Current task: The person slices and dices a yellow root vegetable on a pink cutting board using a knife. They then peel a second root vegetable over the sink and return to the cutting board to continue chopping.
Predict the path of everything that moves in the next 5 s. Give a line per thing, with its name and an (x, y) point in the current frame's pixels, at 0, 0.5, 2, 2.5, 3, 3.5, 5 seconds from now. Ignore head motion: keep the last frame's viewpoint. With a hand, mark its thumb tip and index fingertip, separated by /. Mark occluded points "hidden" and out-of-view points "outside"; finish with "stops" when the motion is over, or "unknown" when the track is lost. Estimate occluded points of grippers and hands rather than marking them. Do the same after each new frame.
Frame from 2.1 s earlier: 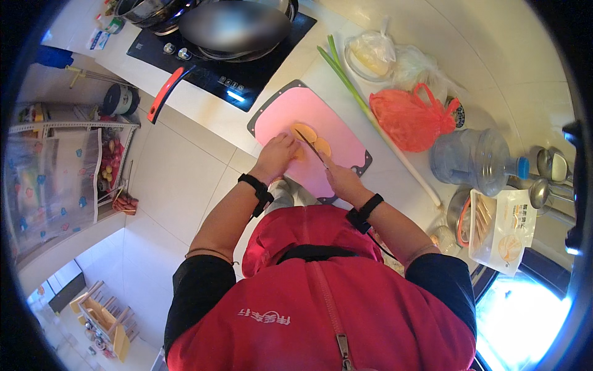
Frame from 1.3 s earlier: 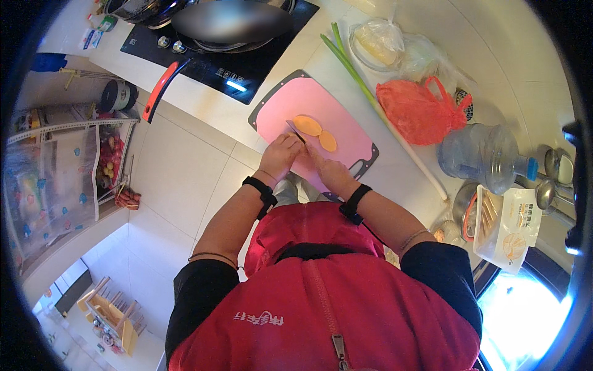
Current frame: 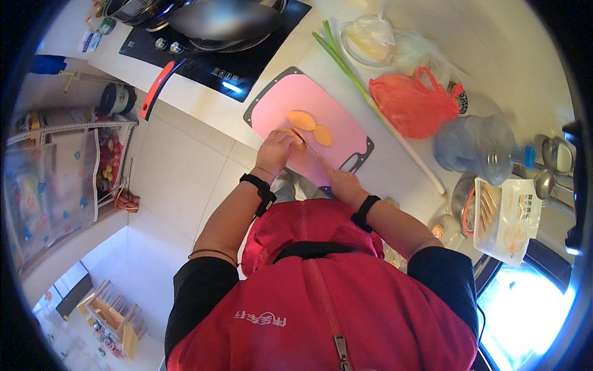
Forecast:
small kitchen knife: (311, 150) (313, 150) (303, 146) (302, 144) (297, 138) (308, 151) (306, 148)
right hand: (334, 179)/(323, 155) (339, 179)/(327, 157) (322, 173)/(308, 146) (320, 171)/(307, 145) (316, 164)/(303, 138) (330, 179)/(317, 156) (320, 176)/(313, 153)

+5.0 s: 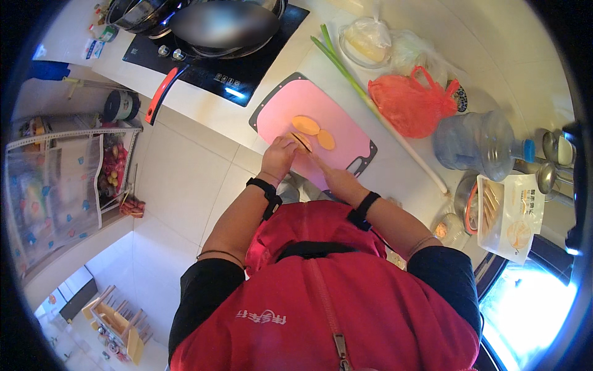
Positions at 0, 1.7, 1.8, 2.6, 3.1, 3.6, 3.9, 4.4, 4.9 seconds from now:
large oval yellow vegetable slice: (306, 125) (306, 125) (306, 125) (306, 125) (306, 125) (306, 125) (313, 114) stops
yellow vegetable slice: hidden (305, 139) (305, 139) (305, 139) (305, 139) (305, 139) (304, 125) stops
right hand: (324, 178)/(316, 155) (325, 169)/(308, 148) (323, 167)/(306, 147) (322, 170)/(307, 149) (323, 175)/(312, 154) (334, 181)/(326, 160) (329, 169)/(324, 147) (325, 171)/(319, 149) (327, 172)/(311, 152)

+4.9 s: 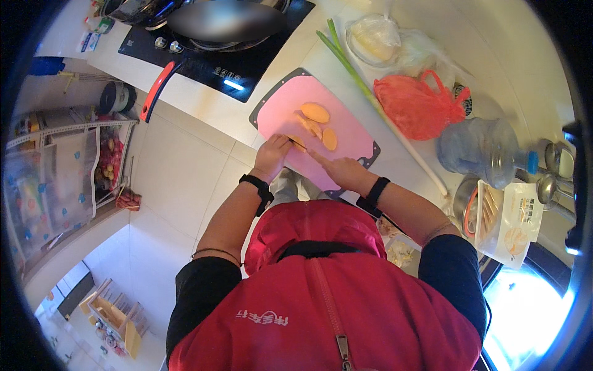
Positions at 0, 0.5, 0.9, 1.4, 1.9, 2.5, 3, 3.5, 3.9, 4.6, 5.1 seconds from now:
small kitchen knife: (307, 150) (300, 148) (312, 151) (317, 155) (328, 161) (314, 150) (322, 147) (306, 150) (301, 146) (317, 156) (319, 150)
right hand: (328, 171)/(312, 151) (321, 168)/(305, 148) (331, 168)/(318, 152) (340, 174)/(326, 157) (351, 180)/(337, 163) (324, 170)/(318, 147) (329, 167)/(325, 144) (319, 167)/(311, 146) (322, 163)/(305, 143) (333, 174)/(325, 154) (329, 169)/(326, 148)

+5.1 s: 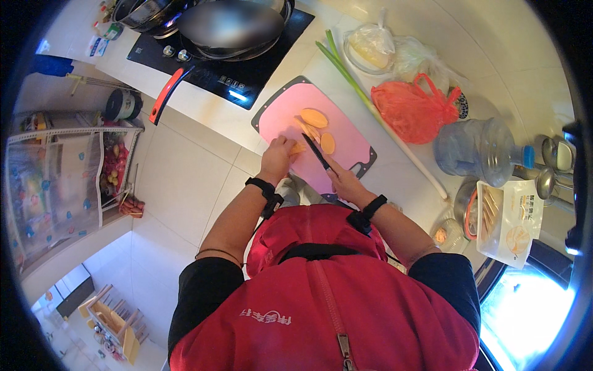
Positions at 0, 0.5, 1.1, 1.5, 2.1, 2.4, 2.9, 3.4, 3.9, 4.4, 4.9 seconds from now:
small kitchen knife: (320, 156) (314, 153) (311, 155) (312, 154) (299, 149) (302, 154) (300, 156) (300, 160) (301, 156) (297, 162) (328, 164)
left hand: (294, 154)/(294, 143) (292, 157)/(288, 145) (294, 156)/(291, 149) (294, 155)/(290, 149) (295, 153)/(290, 149) (292, 157)/(286, 150) (292, 158)/(287, 154) (290, 160)/(287, 157) (289, 162)/(287, 159) (288, 161)/(286, 158) (292, 151)/(284, 137)
right hand: (329, 173)/(326, 153) (325, 173)/(320, 152) (329, 182)/(317, 156) (323, 170)/(316, 147) (314, 171)/(307, 147) (318, 176)/(309, 153) (315, 175)/(306, 154) (317, 181)/(307, 158) (317, 178)/(308, 156) (316, 182)/(305, 162) (339, 180)/(334, 160)

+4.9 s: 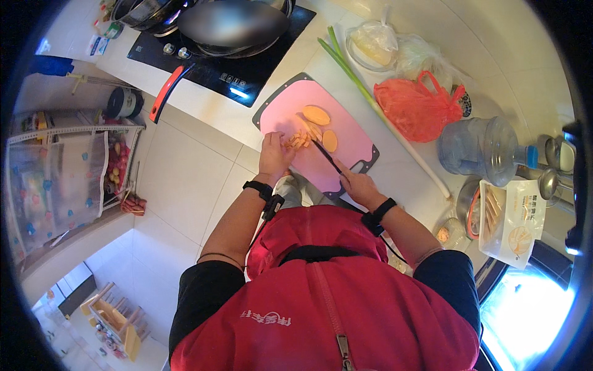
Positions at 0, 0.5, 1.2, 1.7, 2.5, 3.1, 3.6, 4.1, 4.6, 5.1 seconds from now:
small kitchen knife: (330, 161) (338, 157) (357, 154) (343, 148) (318, 139) (302, 150) (298, 148) (298, 146) (297, 150) (301, 147)
yellow root vegetable chunk: (297, 141) (305, 135) (293, 119) (293, 116) (292, 111) stops
yellow vegetable slice: (305, 124) (305, 124) (305, 124) (305, 124) (293, 148) (293, 142) stops
left hand: (294, 149)/(285, 135) (313, 146)/(309, 135) (298, 120)/(298, 110) (295, 120)/(299, 113) (286, 156)/(286, 151) (292, 156)/(295, 151) (291, 156)/(293, 152) stops
right hand: (341, 178)/(337, 157) (348, 180)/(347, 159) (360, 180)/(364, 159) (352, 171)/(350, 149) (327, 158)/(324, 137) (326, 171)/(311, 150) (320, 172)/(306, 149) (321, 167)/(304, 144) (315, 172)/(301, 147) (319, 174)/(308, 151)

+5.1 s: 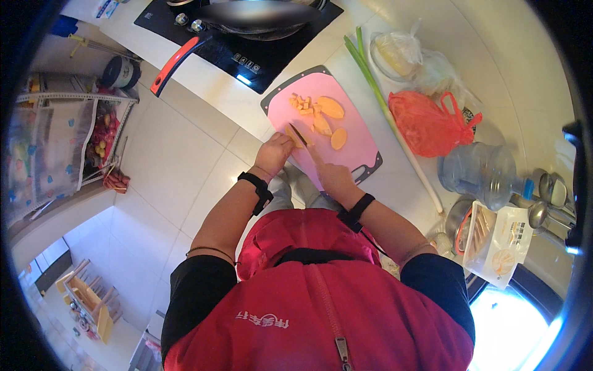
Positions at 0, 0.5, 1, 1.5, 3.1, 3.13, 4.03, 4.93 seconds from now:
small kitchen knife: (305, 143) (294, 142) (305, 154) (339, 158) (314, 145) (315, 147) (312, 148) (302, 146)
left hand: (291, 150)/(292, 147) (291, 150)/(291, 149) (293, 151)/(293, 149) (294, 144)/(301, 134) (299, 152)/(296, 143) (299, 152)/(296, 143) (298, 148)/(293, 139) (294, 149)/(292, 145)
right hand: (320, 173)/(312, 148) (309, 172)/(301, 143) (323, 181)/(313, 156) (346, 186)/(346, 161) (329, 171)/(319, 147) (329, 170)/(319, 146) (328, 175)/(319, 149) (318, 176)/(307, 151)

